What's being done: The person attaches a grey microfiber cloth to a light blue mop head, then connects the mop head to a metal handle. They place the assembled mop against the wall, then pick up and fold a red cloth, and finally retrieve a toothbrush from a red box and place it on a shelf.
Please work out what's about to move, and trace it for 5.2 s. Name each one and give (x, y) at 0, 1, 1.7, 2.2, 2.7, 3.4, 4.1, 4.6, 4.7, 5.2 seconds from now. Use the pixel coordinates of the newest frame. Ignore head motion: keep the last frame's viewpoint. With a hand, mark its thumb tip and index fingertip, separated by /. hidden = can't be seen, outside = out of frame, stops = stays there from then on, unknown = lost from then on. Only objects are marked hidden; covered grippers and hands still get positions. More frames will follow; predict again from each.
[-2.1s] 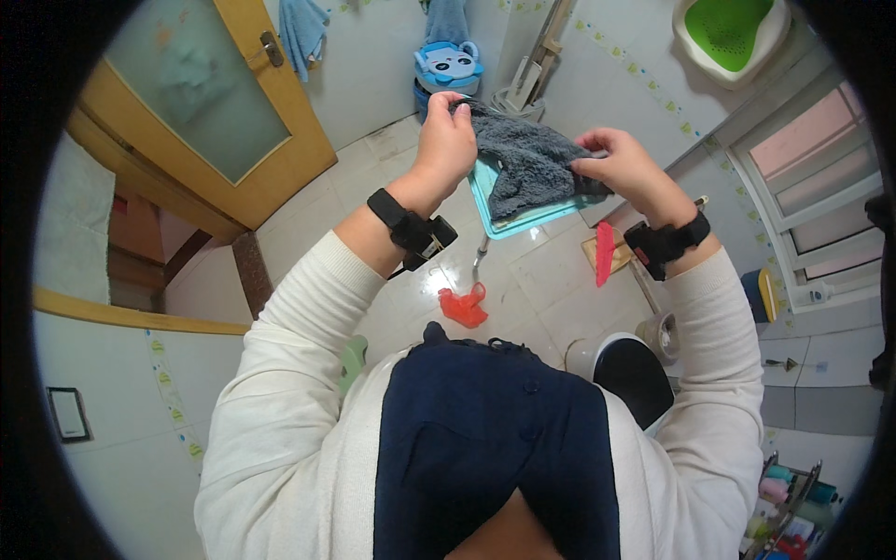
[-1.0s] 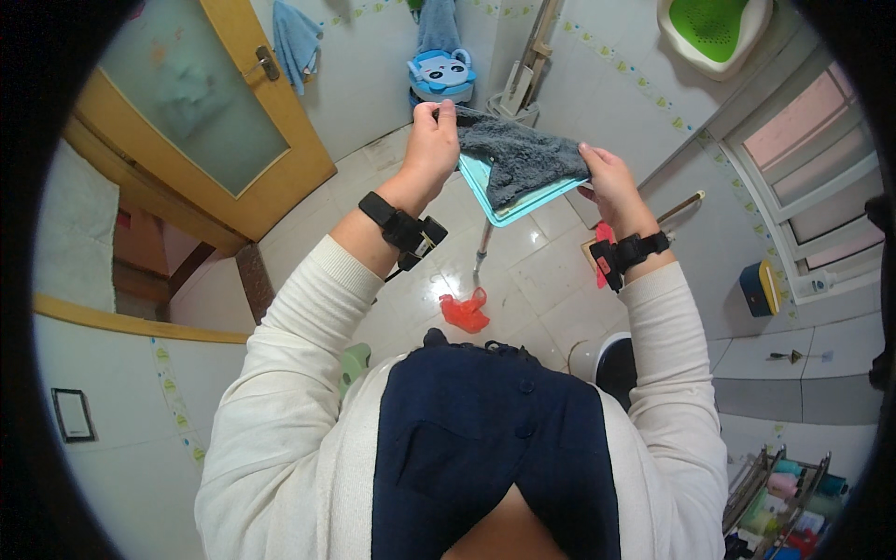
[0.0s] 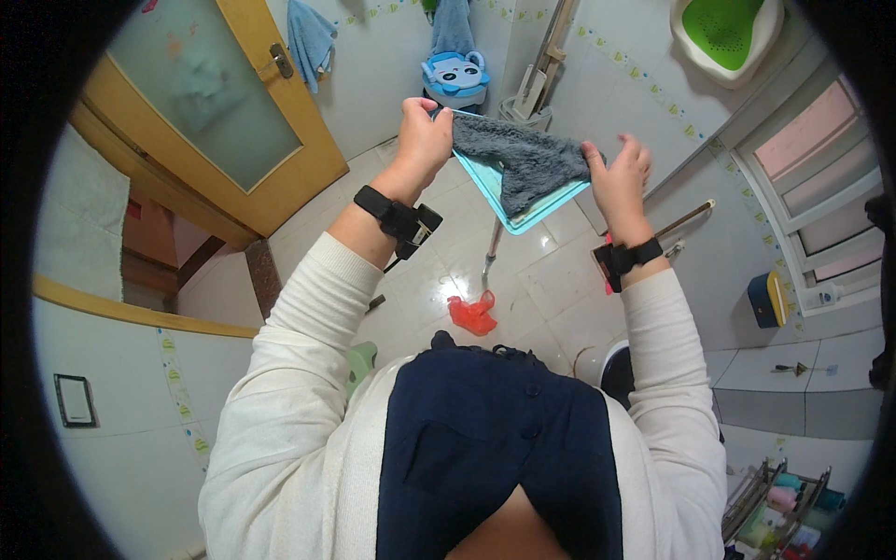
grey microfiber mop cloth: (526, 161) (528, 144) (515, 143) (508, 137) (517, 142) (516, 138) (531, 157) (536, 160) (525, 162) (538, 148)
light blue triangular mop head: (510, 190) (516, 174) (516, 179) (520, 185) (522, 184) (531, 184) (520, 177) (526, 174) (523, 179) (527, 162)
left hand: (445, 108)/(431, 104) (478, 110)/(471, 106) (488, 123)/(473, 105) (495, 122)/(478, 106) (499, 121)/(483, 104) (489, 114)/(480, 103) (475, 106)/(469, 101) (468, 106)/(466, 101) (474, 104)/(472, 98) (491, 113)/(475, 90)
right hand: (589, 138)/(606, 135) (533, 177)/(535, 173) (536, 178)/(534, 169) (546, 187)/(541, 181) (558, 206)/(553, 199) (567, 191)/(572, 187) (538, 212)/(518, 188) (515, 257)/(504, 196) (527, 209)/(529, 153) (491, 198)/(496, 150)

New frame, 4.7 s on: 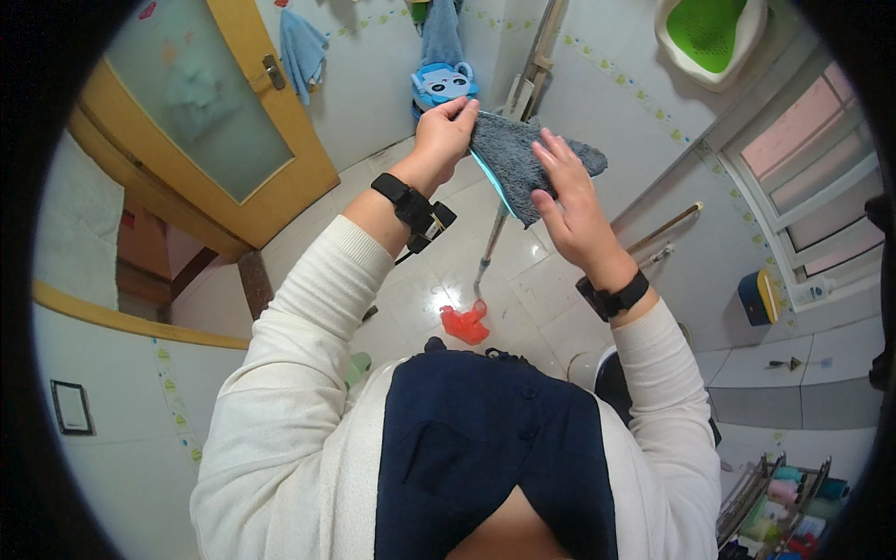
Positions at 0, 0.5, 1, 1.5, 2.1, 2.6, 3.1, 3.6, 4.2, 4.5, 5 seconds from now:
grey microfiber mop cloth: (524, 160) (536, 150) (536, 193) (547, 205) (540, 200) (555, 218) (541, 194) (525, 147) (437, 17) (487, 1) (508, 165)
light blue triangular mop head: (521, 175) (524, 160) (522, 191) (528, 197) (524, 192) (537, 207) (534, 190) (521, 153) (425, 17) (473, 4) (476, 259)
metal mop handle with blue grips: (490, 246) (488, 237) (473, 250) (475, 238) (473, 249) (482, 240) (490, 246) (504, 231) (443, 191) (425, 150) (406, 117)
left hand: (474, 105)/(470, 100) (489, 113)/(474, 92) (516, 150)/(513, 120) (532, 155)/(529, 121) (533, 159)/(537, 119) (541, 167)/(548, 159) (514, 129)/(528, 140) (473, 108)/(505, 110) (448, 161)/(454, 164) (427, 148)/(430, 167) (406, 105)/(415, 133)
right hand: (528, 202)/(530, 149) (491, 193)/(496, 147) (539, 129)/(529, 119) (509, 128)/(507, 112) (522, 113)/(522, 105) (525, 118)/(539, 114) (557, 146)/(561, 156) (585, 148)/(583, 170) (440, 21)/(420, 36) (411, 15)/(431, 4) (515, 31)/(535, 15)

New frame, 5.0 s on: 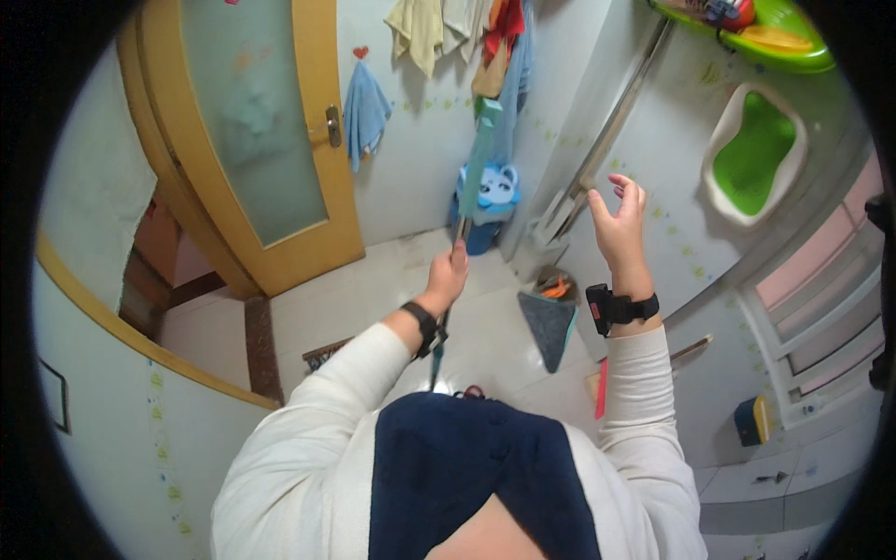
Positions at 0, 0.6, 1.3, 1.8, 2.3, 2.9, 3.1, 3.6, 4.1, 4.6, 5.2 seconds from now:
grey microfiber mop cloth: (547, 325) hidden hidden hidden hidden (512, 305) (535, 247) hidden hidden hidden (598, 117)
light blue triangular mop head: (553, 330) (553, 330) (553, 330) (553, 330) (509, 322) (535, 255) (538, 247) (557, 212) (541, 201) (539, 194) (568, 173)
metal mop handle with blue grips: (458, 252) (485, 218) (461, 227) (474, 237) (467, 231) (459, 223) (471, 234) (489, 203) (499, 196) (497, 200) (500, 232)
left hand: (461, 241)/(462, 270) (490, 203)/(487, 224) (474, 222)/(469, 235) (477, 204)/(468, 218) unknown
right hand: (590, 196)/(610, 179) (599, 302)/(602, 306) (541, 327)/(541, 331) (488, 405)/(487, 404) (465, 403)/(464, 404) (526, 315)/(525, 304) (553, 261)/(553, 251) (594, 198)/(591, 198) (578, 194)/(572, 194) (553, 194)/(550, 191) (571, 145)/(571, 145)

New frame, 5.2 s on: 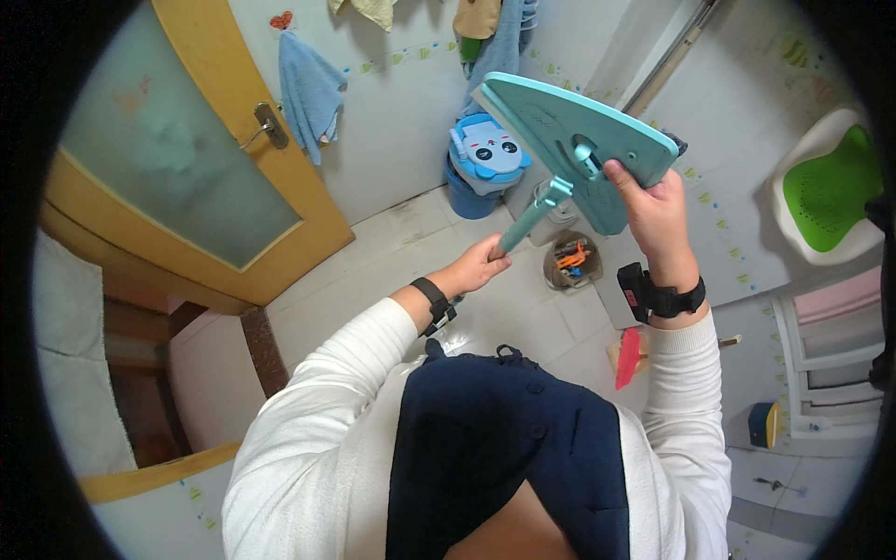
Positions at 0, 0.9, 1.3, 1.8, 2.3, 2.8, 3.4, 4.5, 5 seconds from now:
grey microfiber mop cloth: (678, 144) (627, 160) (630, 171) (615, 182) (618, 193) (627, 205) (631, 212) (657, 166) (641, 121)
light blue triangular mop head: (585, 146) (540, 187) (537, 177) (536, 190) (560, 178) (581, 175) (589, 187) (593, 172) (595, 211)
metal mop handle with blue grips: (497, 251) (482, 270) (475, 264) (474, 264) (457, 258) (416, 255) (406, 253) (431, 234) (427, 244)
left hand: (512, 261)/(506, 255) (503, 271)/(490, 281) (494, 270)/(481, 277) (495, 271)/(483, 274) (483, 264)/(465, 268) (472, 249)/(444, 241) (468, 247)/(443, 241) (484, 224)/(468, 224) (492, 249)/(471, 239)
right hand: (607, 163)/(604, 152) (574, 186)/(564, 181) (564, 190)/(558, 183) (560, 206)/(560, 194) (578, 208)/(578, 192) (590, 206)/(590, 195) (594, 214)/(592, 207) (637, 180)/(648, 150) (619, 185)/(613, 169)

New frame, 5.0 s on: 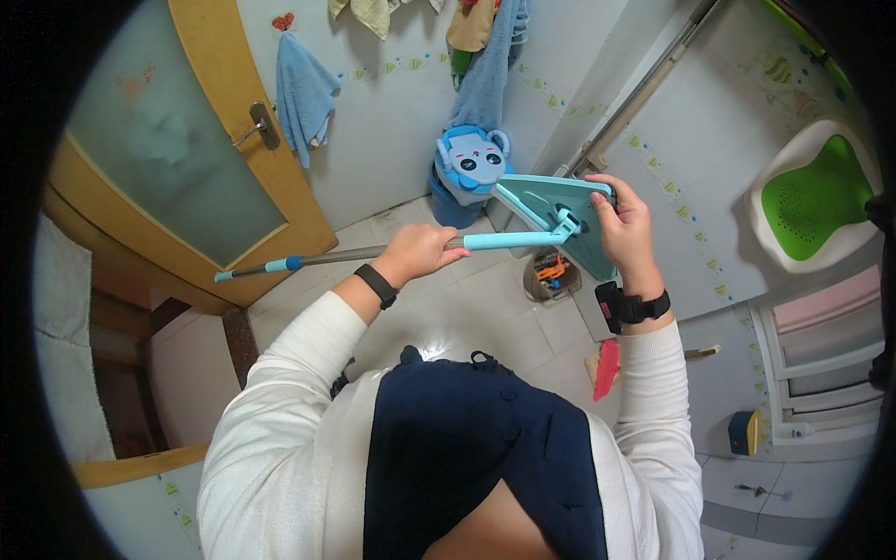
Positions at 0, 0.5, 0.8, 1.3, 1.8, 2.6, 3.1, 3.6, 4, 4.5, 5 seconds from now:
grey microfiber mop cloth: (618, 134) (603, 97) (660, 22) hidden hidden hidden hidden hidden hidden hidden hidden
light blue triangular mop head: (570, 218) (581, 151) (554, 16) (529, 1) (684, 2) outside (628, 40) (564, 147) (610, 93) (603, 98) (565, 150)
metal mop handle with blue grips: (406, 249) (433, 219) (478, 189) (570, 191) (618, 153) (550, 70) (494, 135) (459, 221) (465, 155) (463, 165) (457, 205)
left hand: (469, 256)/(449, 245) (483, 212)/(465, 214) (505, 140)/(501, 164) (588, 138)/(578, 129) (548, 219)/(548, 179) (450, 194)/(438, 186) (377, 248)/(362, 252) (366, 299)/(346, 304) (331, 246)/(311, 250) (331, 254)/(313, 253) (371, 255)/(352, 251)
right hand: (594, 194)/(589, 179) (621, 210)/(657, 185) (525, 259)/(537, 223) (560, 261)/(565, 252) (609, 163)/(614, 147) (573, 46)/(568, 44) (509, 119)/(505, 114) (474, 206)/(464, 208) (492, 133)/(481, 136) (490, 141)/(479, 145) (480, 190)/(474, 193)

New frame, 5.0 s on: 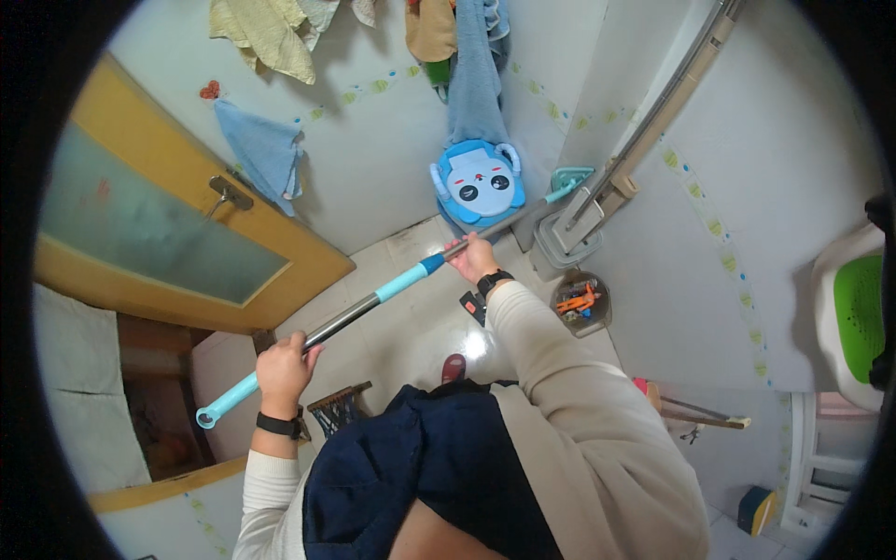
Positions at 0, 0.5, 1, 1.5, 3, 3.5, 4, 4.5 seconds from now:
light blue triangular mop head: (570, 181) (566, 191) (594, 116) (629, 6) (538, 126) (562, 42) outside outside
metal mop handle with blue grips: (427, 266) (435, 257) (379, 175) (380, 196) (435, 274) (429, 241) (389, 170) (361, 122)
left hand: (319, 349)/(299, 347) (344, 320)/(320, 319) (206, 277)/(182, 275) (269, 322)/(256, 326) (356, 378)/(353, 397) (352, 349)/(352, 363) (319, 296)/(310, 296) (242, 296)/(222, 295)
right hand: (470, 230)/(462, 235) (496, 220)/(482, 223) (448, 141)/(420, 149) (391, 152)/(396, 159) (431, 255)/(444, 259) (427, 210)/(442, 209) (390, 122)/(406, 109) (414, 45)/(417, 54)

